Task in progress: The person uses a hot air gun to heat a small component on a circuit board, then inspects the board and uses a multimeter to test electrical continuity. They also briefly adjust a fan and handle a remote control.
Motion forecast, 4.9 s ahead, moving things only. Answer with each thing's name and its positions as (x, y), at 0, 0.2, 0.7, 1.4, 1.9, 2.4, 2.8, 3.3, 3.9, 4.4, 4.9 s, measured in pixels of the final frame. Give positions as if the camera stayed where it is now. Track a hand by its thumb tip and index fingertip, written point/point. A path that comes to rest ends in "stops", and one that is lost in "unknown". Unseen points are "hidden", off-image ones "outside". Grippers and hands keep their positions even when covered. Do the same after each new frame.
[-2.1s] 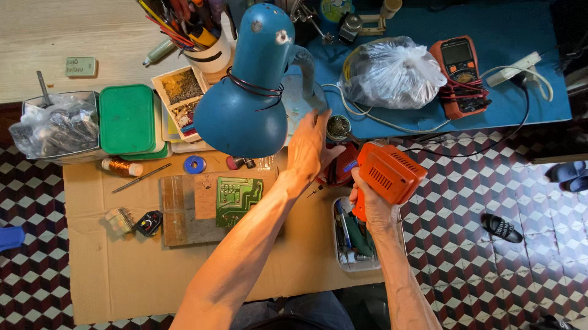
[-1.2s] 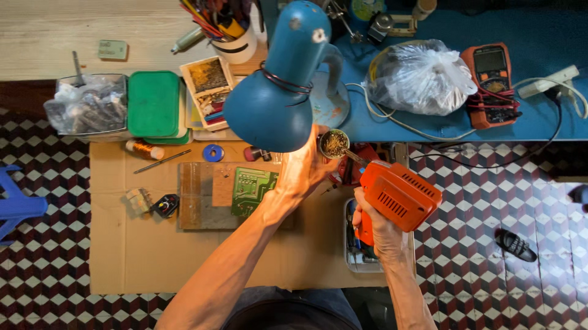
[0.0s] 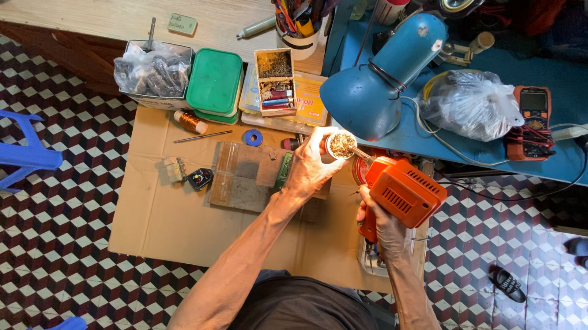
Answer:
orange soldering gun: (404, 193) (405, 194) (402, 192) (400, 194) (399, 194) (398, 196) (398, 196) (392, 198) (343, 209) (320, 213) (306, 207)
small round white cup of brownish flux and shavings: (341, 145) (340, 144) (341, 145) (338, 145) (338, 144) (337, 144) (337, 144) (330, 150) (284, 176) (266, 185) (257, 176)
left hand: (349, 159)/(339, 133) (346, 159)/(337, 131) (344, 158)/(336, 131) (346, 159)/(335, 132) (345, 159)/(336, 131) (341, 159)/(334, 131) (342, 159)/(333, 132) (336, 166)/(326, 136) (293, 191)/(278, 165) (274, 198)/(260, 173) (262, 193)/(253, 164)
right hand: (363, 193)/(365, 199) (364, 194)/(366, 198) (362, 192)/(364, 197) (359, 192)/(361, 199) (359, 194)/(360, 201) (358, 196)/(361, 195) (358, 197)/(360, 202) (353, 199)/(355, 200) (314, 221)/(315, 214) (291, 223)/(296, 223) (276, 216)/(283, 212)

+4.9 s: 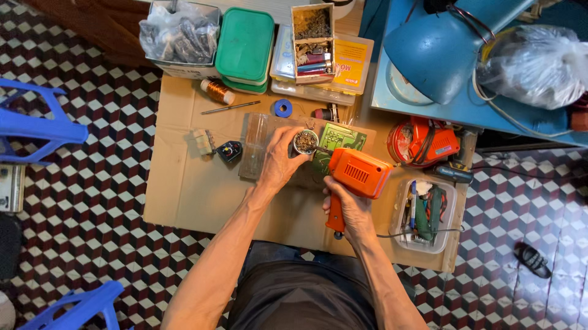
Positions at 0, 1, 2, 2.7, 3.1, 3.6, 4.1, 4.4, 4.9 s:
left hand: (308, 158)/(301, 128) (303, 138)/(302, 130) (306, 138)/(303, 132) (305, 136)/(303, 135) (300, 133)/(297, 132) (284, 132)/(281, 132) (272, 130)/(273, 132) (304, 155)/(300, 114) (309, 149)/(308, 122)
right hand: (329, 182)/(332, 179) (325, 171)/(327, 172) (322, 173)/(325, 173) (323, 174)/(324, 174) (323, 174)/(323, 175) (324, 173)/(324, 175) (321, 172)/(322, 173) stops

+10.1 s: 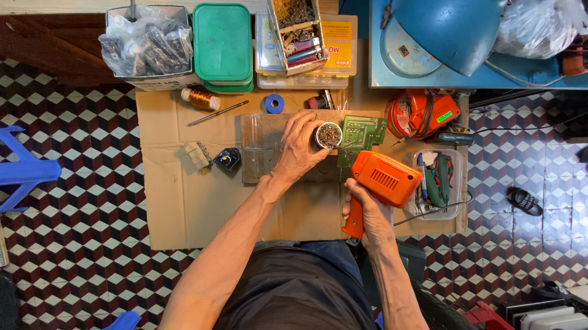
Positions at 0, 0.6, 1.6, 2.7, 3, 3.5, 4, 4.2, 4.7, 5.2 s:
orange soldering gun: (384, 179) (384, 177) (381, 172) (380, 171) (378, 170) (383, 164) (386, 162) stops
right hand: (350, 183)/(350, 183) (349, 181)/(349, 181) (348, 175)/(350, 174) (347, 175)/(349, 174) (346, 173)/(345, 175) (350, 167)/(351, 166) (353, 165)/(354, 164) stops

